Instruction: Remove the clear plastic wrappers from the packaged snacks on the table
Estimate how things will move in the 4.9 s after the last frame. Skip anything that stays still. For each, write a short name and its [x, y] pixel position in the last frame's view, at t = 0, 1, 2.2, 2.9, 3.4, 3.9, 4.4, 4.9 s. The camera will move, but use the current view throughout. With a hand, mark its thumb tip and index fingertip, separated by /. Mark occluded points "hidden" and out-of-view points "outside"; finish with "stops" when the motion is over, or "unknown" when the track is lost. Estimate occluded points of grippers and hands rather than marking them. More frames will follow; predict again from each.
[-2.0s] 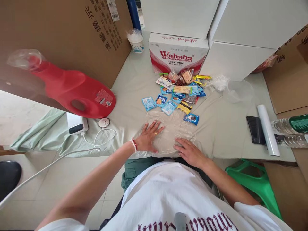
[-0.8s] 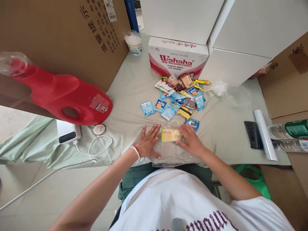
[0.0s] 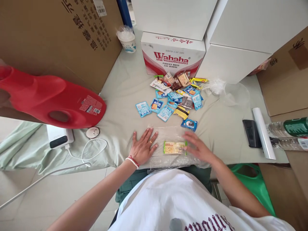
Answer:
clear plastic wrap sheet: [174, 148] [174, 148] [174, 148] [174, 148] [174, 148] [174, 148] [168, 151] [170, 141]
white snack packet: [159, 86] [159, 86] [159, 86] [156, 84] [171, 147] [178, 141] [170, 145] [171, 142]
red and white snack packet: hidden hidden [175, 96] [176, 100] [177, 103] stops
light blue snack packet: [197, 101] [205, 97] stops
left hand: [156, 144]/[158, 132] [156, 144]/[159, 132] [158, 147]/[158, 132] [161, 150]/[156, 130] [160, 148]/[155, 130] [160, 148]/[156, 130] [145, 161]/[158, 151] [151, 143]/[151, 147]
right hand: [185, 144]/[182, 135] [187, 95]/[188, 91] [180, 94]/[179, 95] [160, 90]/[164, 82] [177, 152]/[173, 141] [182, 149]/[180, 139] [179, 165]/[175, 149] [186, 138]/[186, 139]

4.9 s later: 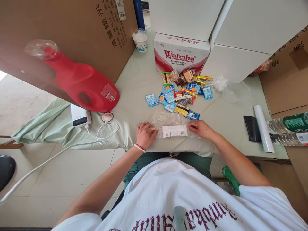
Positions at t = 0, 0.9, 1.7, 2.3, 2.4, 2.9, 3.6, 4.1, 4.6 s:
clear plastic wrap sheet: [174, 126] [169, 129] [179, 130] [169, 127] [171, 128] [181, 113] [232, 93] stops
green-edged cracker packet: hidden hidden hidden hidden hidden [180, 114] [232, 93] stops
white snack packet: [175, 131] [170, 129] [174, 129] [169, 127] [171, 128] [181, 112] hidden hidden hidden
clear plastic wrap sheet: hidden hidden hidden hidden hidden hidden hidden [197, 96] [184, 126]
left hand: [157, 130]/[156, 134] [155, 125]/[156, 125] [173, 136]/[175, 127] [167, 140]/[171, 135] [159, 139]/[165, 136] [153, 136]/[155, 130] [153, 136]/[156, 130] [157, 133]/[158, 133] [177, 124]/[171, 122]
right hand: [189, 127]/[188, 129] [179, 134]/[170, 132] [190, 131]/[190, 130] [171, 130]/[171, 127] [170, 134]/[170, 125] [189, 118]/[184, 112] [219, 81]/[216, 76] [199, 104]/[198, 106] [196, 130]/[193, 134]

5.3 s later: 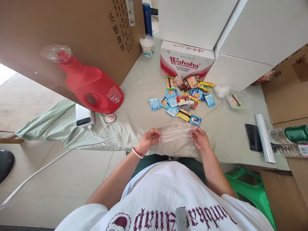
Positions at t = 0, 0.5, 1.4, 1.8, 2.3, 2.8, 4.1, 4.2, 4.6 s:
clear plastic wrap sheet: [176, 138] [178, 141] [182, 139] [179, 138] stops
orange cracker packet: [192, 81] [192, 81] [192, 81] [192, 81] [192, 81] [199, 79] [178, 137] stops
left hand: [162, 137]/[159, 134] [172, 127]/[168, 128] [163, 127]/[159, 121] [168, 134]/[168, 123] [167, 136]/[166, 124] [167, 135]/[166, 124] [165, 134]/[164, 123] [162, 135]/[165, 125] [157, 156]/[165, 145]
right hand: [191, 128]/[192, 130] [188, 133]/[189, 134] [183, 115]/[183, 118] [185, 134]/[183, 124] [206, 102]/[206, 103] [198, 80]/[200, 82] [180, 143]/[179, 133] [182, 151]/[182, 139] [194, 149]/[190, 148]

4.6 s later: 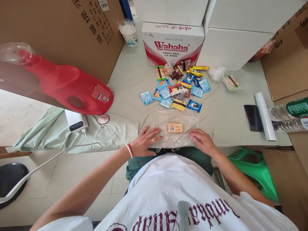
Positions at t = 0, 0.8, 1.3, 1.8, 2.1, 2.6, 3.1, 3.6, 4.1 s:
clear plastic wrap sheet: [176, 129] [176, 126] [169, 125] [178, 127] [174, 124] [168, 120] [232, 78] [230, 80] [229, 81]
orange cracker packet: [175, 128] [175, 128] [170, 124] [173, 126] [173, 123] [168, 120] [232, 78] [230, 80] [229, 81]
left hand: [156, 150]/[162, 138] [160, 119]/[157, 118] [162, 118]/[164, 119] [172, 135]/[176, 123] [171, 133]/[177, 124] [149, 134]/[154, 128] [153, 133]/[157, 128] [153, 132]/[156, 128] [156, 131]/[158, 129]
right hand: [191, 138]/[187, 137] [177, 112]/[175, 108] [175, 132]/[166, 129] [189, 131]/[189, 126] [180, 122]/[180, 123] [167, 125]/[166, 118] [238, 68]/[235, 72] [216, 67]/[218, 66] [207, 83]/[209, 87]

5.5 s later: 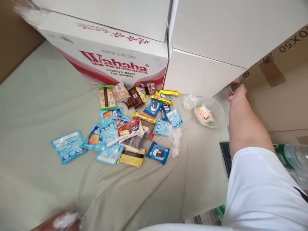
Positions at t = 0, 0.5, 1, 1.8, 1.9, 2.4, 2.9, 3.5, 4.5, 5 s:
clear plastic wrap sheet: hidden hidden [107, 191] [123, 226] [123, 224] [132, 223] [129, 209] [106, 221] [110, 206] [126, 212]
crumpled plastic wrap scrap: [175, 141] [175, 141] [175, 141] [175, 141] [175, 141] [175, 141] [175, 141] [190, 141] [192, 100] [192, 100]

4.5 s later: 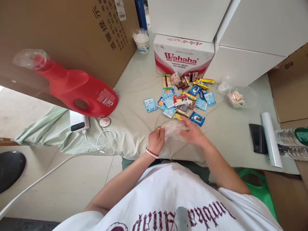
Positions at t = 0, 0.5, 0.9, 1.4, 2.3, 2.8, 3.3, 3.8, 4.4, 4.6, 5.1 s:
clear plastic wrap sheet: [174, 130] [180, 137] [186, 137] [178, 131] [169, 132] [184, 142] [196, 141] stops
red and white snack packet: [181, 100] [181, 100] [181, 100] [181, 100] [181, 100] [181, 100] [181, 100] [177, 101] [203, 156] [213, 154] [193, 136]
left hand: [165, 126]/[163, 136] [162, 128]/[159, 134] [166, 130]/[163, 131] [164, 123]/[164, 126] [155, 126]/[154, 129] [170, 133]/[174, 128] [171, 131]/[172, 122] [172, 139]/[176, 134] [174, 138]/[178, 133] [179, 143]/[176, 138] [173, 150]/[180, 128]
right hand: [180, 125]/[181, 117] [201, 133]/[201, 134] [223, 145]/[219, 144] [189, 136]/[189, 123] [178, 136]/[174, 130] [195, 146]/[191, 147] [224, 165]/[215, 155] [178, 107]/[175, 98] [207, 158]/[199, 153] [221, 156]/[210, 149] [191, 131]/[191, 131]

